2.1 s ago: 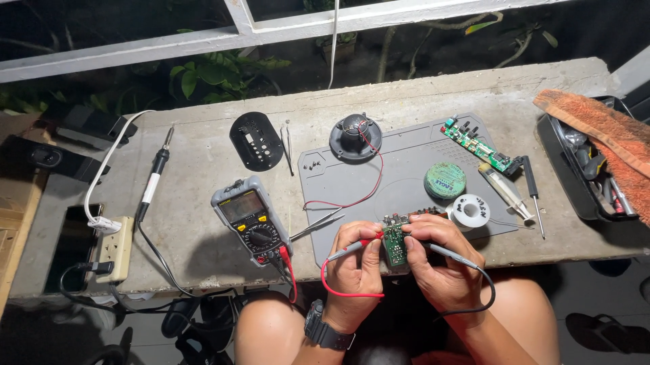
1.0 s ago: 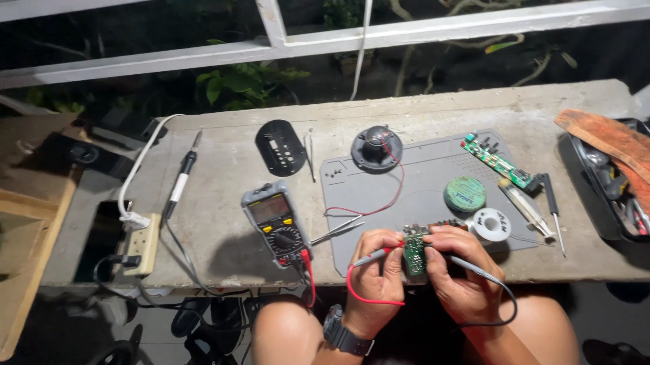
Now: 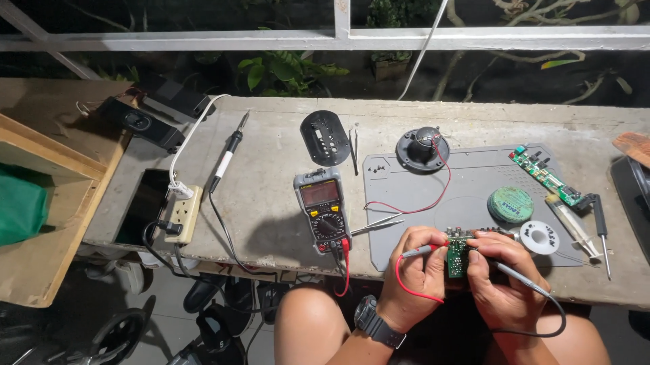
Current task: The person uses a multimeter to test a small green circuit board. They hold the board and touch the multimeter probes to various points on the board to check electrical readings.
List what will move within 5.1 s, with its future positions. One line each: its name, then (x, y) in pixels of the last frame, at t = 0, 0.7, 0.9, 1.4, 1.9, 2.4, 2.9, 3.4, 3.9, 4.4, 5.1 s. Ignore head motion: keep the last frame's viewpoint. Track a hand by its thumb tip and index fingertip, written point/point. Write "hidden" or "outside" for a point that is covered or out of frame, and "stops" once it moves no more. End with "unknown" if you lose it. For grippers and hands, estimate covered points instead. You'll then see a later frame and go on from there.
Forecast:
small green circuit board: (462, 255) (462, 254) (464, 255) (469, 255) (471, 255) (471, 256) (469, 257) (469, 255) (468, 255) (471, 257) (480, 257)
red multimeter probe: (419, 251) (414, 251) (415, 251) (418, 253) (425, 255) (427, 256) (427, 256) (431, 256) (430, 256) (429, 257) (438, 259)
black multimeter probe: (517, 276) (516, 276) (522, 274) (528, 277) (528, 277) (524, 279) (521, 278) (523, 280) (522, 279) (523, 279) (535, 281)
left hand: (441, 245)/(442, 239) (439, 245)/(442, 242) (440, 245)/(442, 242) (443, 248)/(444, 244) (450, 250)/(449, 245) (452, 250)/(452, 245) (452, 249)/(452, 244) (453, 249)/(452, 243) (453, 248)/(452, 243) (454, 249)/(454, 244) (464, 251)/(463, 248)
right hand: (478, 249)/(479, 249) (476, 250)/(477, 250) (481, 252)/(482, 249) (491, 255)/(494, 251) (489, 254)/(492, 251) (486, 255)/(489, 251) (484, 254)/(486, 250) (484, 253)/(487, 251) (483, 252)/(487, 251) (485, 253)/(488, 251) (497, 254)/(500, 253)

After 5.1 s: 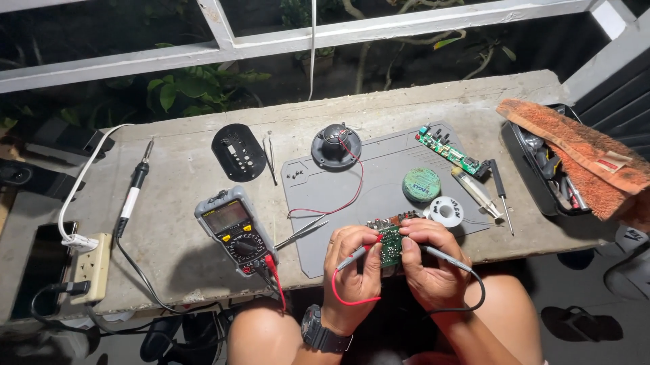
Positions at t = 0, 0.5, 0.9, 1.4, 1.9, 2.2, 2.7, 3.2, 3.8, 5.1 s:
small green circuit board: (393, 244) (392, 244) (391, 244) (390, 244) (389, 244) (388, 245) (380, 248) stops
red multimeter probe: (354, 255) (354, 255) (355, 255) (355, 255) (356, 254) (357, 256) (335, 254) stops
black multimeter probe: (444, 257) (441, 255) (440, 255) (440, 255) (442, 257) (444, 256) (433, 266) (428, 261) (427, 262) (424, 267)
left hand: (377, 243)/(375, 240) (376, 243)/(375, 240) (376, 243)/(375, 239) (376, 242)/(374, 239) (376, 243)/(374, 239) (375, 243)/(373, 240) (356, 244)/(358, 239) stops
right hand: (409, 238)/(412, 236) (407, 237)/(410, 236) (406, 237)/(409, 234) (405, 236)/(408, 236) (406, 237)/(408, 235) (408, 236)/(411, 234) (397, 247)/(401, 243) (392, 243)/(394, 240) stops

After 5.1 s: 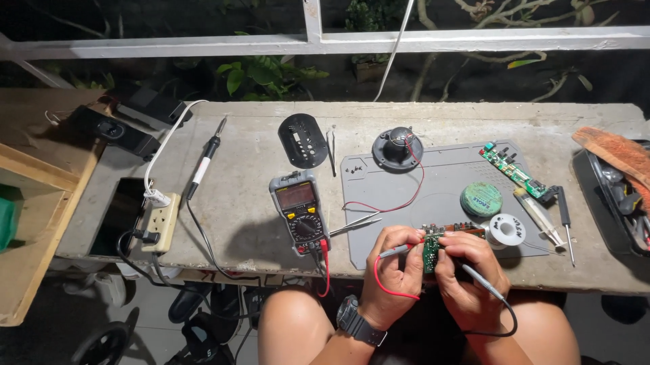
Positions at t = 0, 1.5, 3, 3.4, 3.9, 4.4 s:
small green circuit board: (435, 250) (441, 251) (466, 261) (470, 268) (470, 268) (454, 250)
red multimeter probe: (397, 250) (390, 246) (586, 337) (534, 357) (517, 329) (531, 280)
black multimeter probe: (480, 279) (503, 274) outside outside outside (547, 318)
left hand: (418, 244)/(419, 238) (417, 240)/(414, 239) (449, 290)/(444, 270) (490, 347)/(497, 334) (474, 321)/(480, 309) (429, 280)/(433, 224)
right hand: (444, 251)/(449, 250) (465, 253)/(466, 249) (562, 332)/(558, 316) (507, 363)/(499, 343) (489, 328)/(486, 313) (502, 275)/(507, 263)

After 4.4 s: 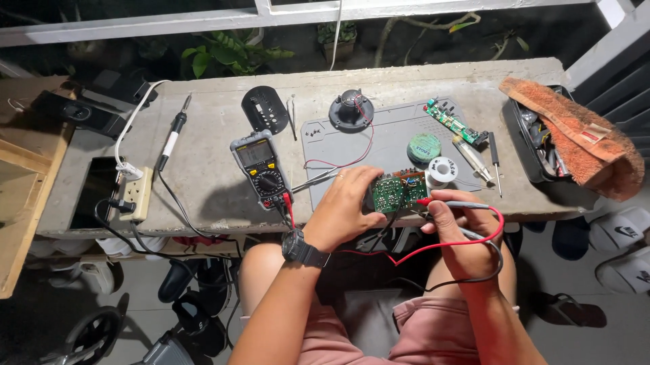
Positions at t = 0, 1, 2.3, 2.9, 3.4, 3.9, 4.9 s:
small green circuit board: (399, 192) (385, 185) (381, 183) stops
red multimeter probe: (455, 204) (420, 195) (412, 197) (409, 195) (399, 192) (391, 188) (392, 189)
black multimeter probe: (467, 232) (434, 221) (430, 222) (428, 220) (418, 217) (409, 212) (411, 213)
left hand: (381, 221)/(381, 171) (384, 213)/(368, 195) (382, 210)/(366, 199) (379, 210)/(364, 199) (373, 211)/(362, 201) (370, 216)/(358, 204) (360, 197)/(356, 205)
right hand: (433, 203)/(436, 193) (403, 193)/(402, 188) (388, 199)/(389, 193) (385, 198)/(385, 193) (380, 196)/(379, 193) (375, 193)/(373, 189) (374, 193)/(372, 189)

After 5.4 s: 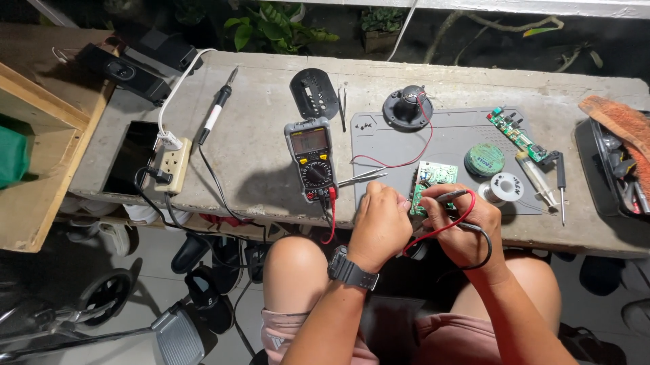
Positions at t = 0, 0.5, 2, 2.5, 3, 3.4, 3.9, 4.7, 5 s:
red multimeter probe: (450, 196) (448, 196) (446, 195) (447, 197) (447, 196) (446, 195) (447, 196) (464, 196) (468, 195)
black multimeter probe: (468, 226) (467, 227) (463, 225) (464, 227) (464, 226) (463, 225) (464, 226) (480, 226) (485, 225)
right hand: (428, 199)/(425, 193) (424, 199)/(423, 195) (421, 199)/(419, 195) (423, 200)/(421, 195) (424, 199)/(422, 196) (424, 199)/(422, 195) (424, 199)/(422, 194) (440, 195)/(439, 191) (444, 194)/(442, 191)

